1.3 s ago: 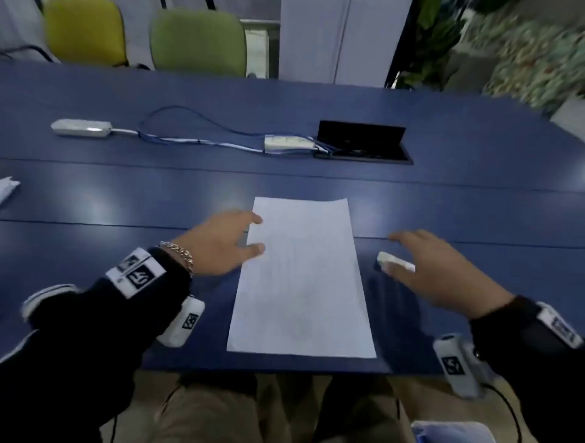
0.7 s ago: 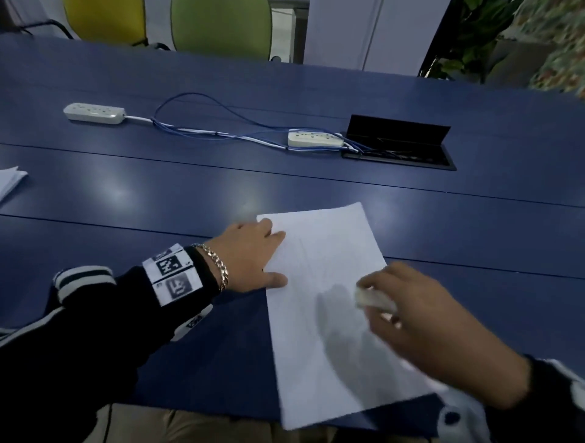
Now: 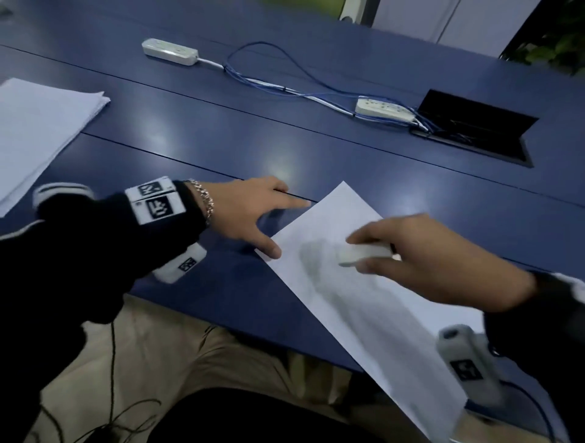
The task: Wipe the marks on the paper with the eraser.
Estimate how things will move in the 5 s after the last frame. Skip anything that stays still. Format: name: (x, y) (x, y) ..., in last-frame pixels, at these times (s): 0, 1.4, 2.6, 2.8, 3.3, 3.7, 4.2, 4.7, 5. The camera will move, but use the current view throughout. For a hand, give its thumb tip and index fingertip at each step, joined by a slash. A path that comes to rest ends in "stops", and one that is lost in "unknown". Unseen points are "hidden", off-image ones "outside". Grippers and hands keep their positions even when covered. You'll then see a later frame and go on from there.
white sheet of paper: (379, 306) (374, 301) (376, 300) (375, 300) (374, 300) (375, 299) (372, 301) (368, 301) (365, 300)
white eraser: (364, 254) (318, 227) (319, 223) (319, 261) (324, 252) (323, 231) (316, 237) (316, 262) (309, 258)
left hand: (280, 255)/(309, 202) (280, 276)/(317, 204) (280, 277)/(315, 204) (280, 278)/(318, 206) (278, 277)/(318, 205) (279, 276)/(324, 208) (278, 278)/(320, 211) unknown
right hand: (356, 266)/(347, 244) (313, 242)/(306, 230) (312, 239)/(313, 226) (311, 278)/(306, 266) (317, 266)/(315, 252) (317, 244)/(307, 224) (312, 251)/(305, 236) (312, 276)/(304, 264) (307, 272)/(298, 257)

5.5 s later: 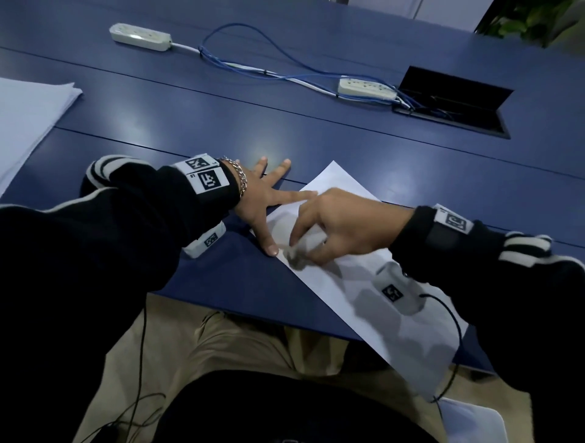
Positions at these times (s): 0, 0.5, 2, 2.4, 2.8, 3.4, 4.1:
white sheet of paper: (360, 274) (357, 275) (366, 281) (371, 283) (371, 285) stops
white eraser: (308, 243) (354, 237) (313, 234) (327, 208) (319, 221) (313, 230) (334, 199)
left hand: (277, 261)/(314, 194) (270, 258)/(316, 188) (305, 279)/(307, 192) (309, 274)/(296, 190) (310, 280)/(297, 190) (308, 280)/(297, 190) (319, 272)/(298, 189)
right hand: (301, 260)/(291, 249) (345, 249)/(336, 233) (308, 249)/(303, 237) (319, 215)/(318, 206) (311, 233)/(313, 222) (309, 237)/(311, 233) (325, 206)/(330, 196)

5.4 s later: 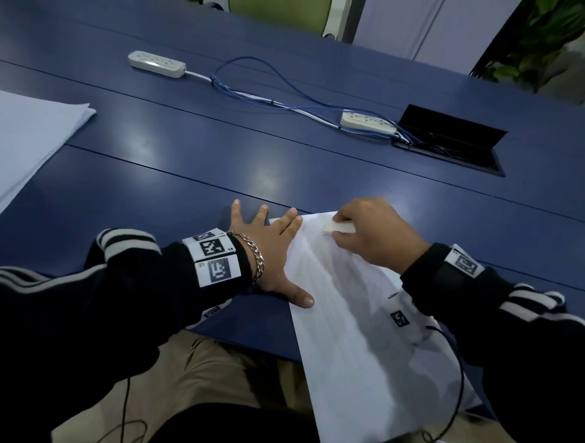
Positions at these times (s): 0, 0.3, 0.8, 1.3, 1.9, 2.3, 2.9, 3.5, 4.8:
white sheet of paper: (362, 320) (368, 321) (365, 318) (362, 321) (367, 321) (367, 316) (363, 312) (361, 310) (346, 315)
white eraser: (340, 227) (345, 227) (321, 236) (324, 222) (329, 244) (332, 241) (350, 223) (321, 253) (371, 215)
left hand: (317, 301)/(299, 214) (320, 304)/(303, 217) (316, 306)/(299, 212) (318, 308)/(300, 212) (317, 311)/(312, 214) (316, 312)/(311, 214) (309, 307)/(300, 219) (309, 315)/(299, 218) (294, 309)/(302, 214)
right hand: (330, 234)/(337, 224) (335, 235)/(338, 224) (315, 241)/(321, 233) (317, 230)/(322, 221) (323, 253)/(326, 243) (327, 251)/(331, 238) (346, 231)/(348, 221) (316, 263)/(321, 253) (363, 223)/(367, 218)

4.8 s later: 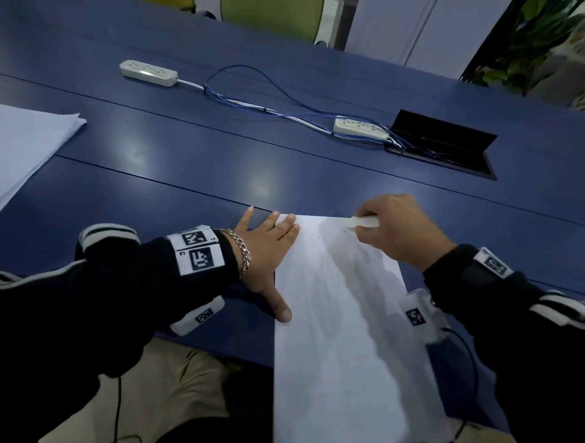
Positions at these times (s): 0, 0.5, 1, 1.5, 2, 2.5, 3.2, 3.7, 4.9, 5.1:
white sheet of paper: (342, 324) (329, 322) (328, 318) (328, 321) (327, 321) (329, 321) (328, 320) (328, 319) (332, 316) (332, 315)
white eraser: (365, 222) (350, 237) (312, 263) (325, 234) (338, 222) (341, 228) (339, 240) (347, 231) (332, 235) (324, 257)
left hand: (289, 320)/(296, 222) (292, 295)/(306, 218) (286, 305)/(302, 215) (288, 305)/(301, 214) (290, 305)/(302, 214) (312, 306)/(310, 217) (315, 307)/(307, 212) (313, 309)/(317, 215) (298, 312)/(303, 220) (298, 312)/(303, 219)
right hand: (357, 230)/(361, 225) (345, 244)/(342, 232) (303, 275)/(301, 261) (317, 246)/(317, 232) (331, 231)/(333, 221) (333, 235)/(335, 221) (333, 248)/(329, 234) (342, 238)/(339, 226) (325, 244)/(329, 233) (315, 266)/(319, 254)

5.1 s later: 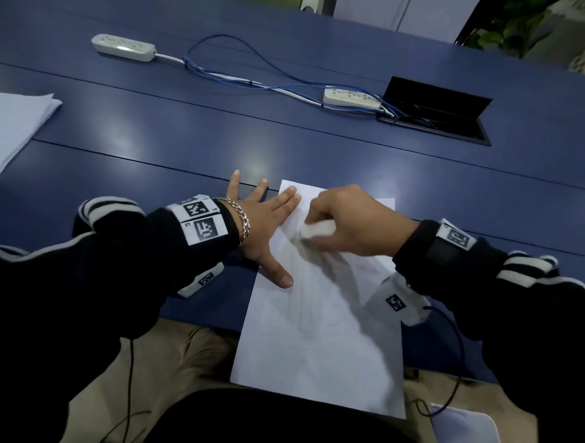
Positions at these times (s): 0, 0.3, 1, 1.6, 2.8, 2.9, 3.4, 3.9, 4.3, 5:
white sheet of paper: (328, 286) (327, 286) (329, 287) (327, 289) (331, 286) (330, 286) (331, 286) (340, 271) stops
white eraser: (318, 229) (320, 210) (327, 214) (316, 222) (327, 235) (333, 233) (319, 236) (330, 224) (317, 252) (314, 235)
left hand: (294, 284)/(296, 193) (296, 284)/(296, 192) (283, 301)/(291, 203) (285, 302)/(291, 201) (288, 303)/(293, 200) (288, 302)/(293, 200) (288, 302)/(293, 200) (286, 300)/(294, 207) stops
right hand: (309, 239)/(314, 227) (313, 222)/(316, 209) (318, 225)/(320, 212) (309, 236)/(309, 222) (320, 244)/(318, 230) (322, 242)/(321, 228) (310, 244)/(309, 231) (320, 233)/(322, 220) (311, 263)/(306, 254) (305, 245)/(312, 240)

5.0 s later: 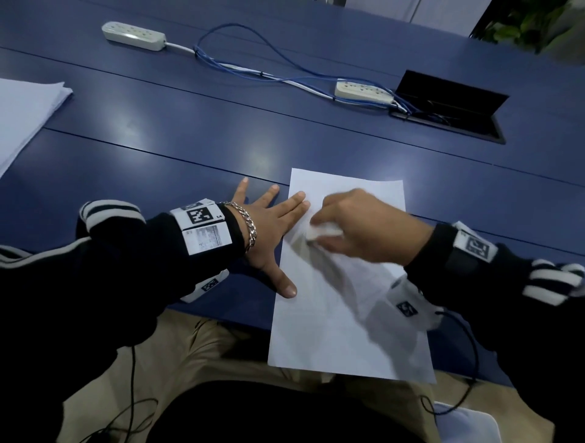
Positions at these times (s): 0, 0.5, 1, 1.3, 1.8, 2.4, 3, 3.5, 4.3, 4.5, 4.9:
white sheet of paper: (348, 268) (351, 268) (358, 258) (359, 259) (359, 260) (358, 263) (359, 258) (359, 260) stops
white eraser: (324, 231) (334, 264) (379, 248) (348, 214) (344, 229) (336, 271) (342, 250) (335, 282) (376, 256) (358, 244) (339, 278)
left hand: (296, 295)/(305, 200) (295, 295)/(307, 201) (298, 298)/(319, 204) (301, 302)/(319, 201) (299, 303)/(319, 202) (297, 307)/(319, 204) (302, 308)/(317, 203) (300, 309)/(316, 202) (313, 305)/(322, 210) (306, 311)/(319, 211) (309, 312)/(318, 210)
right hand: (315, 240)/(322, 236) (325, 271)/(322, 262) (368, 258)/(364, 243) (340, 225)/(340, 212) (335, 241)/(335, 229) (333, 285)/(331, 277) (336, 263)/(340, 257) (332, 296)/(334, 290) (368, 265)/(366, 251) (350, 253)/(347, 238) (330, 291)/(327, 281)

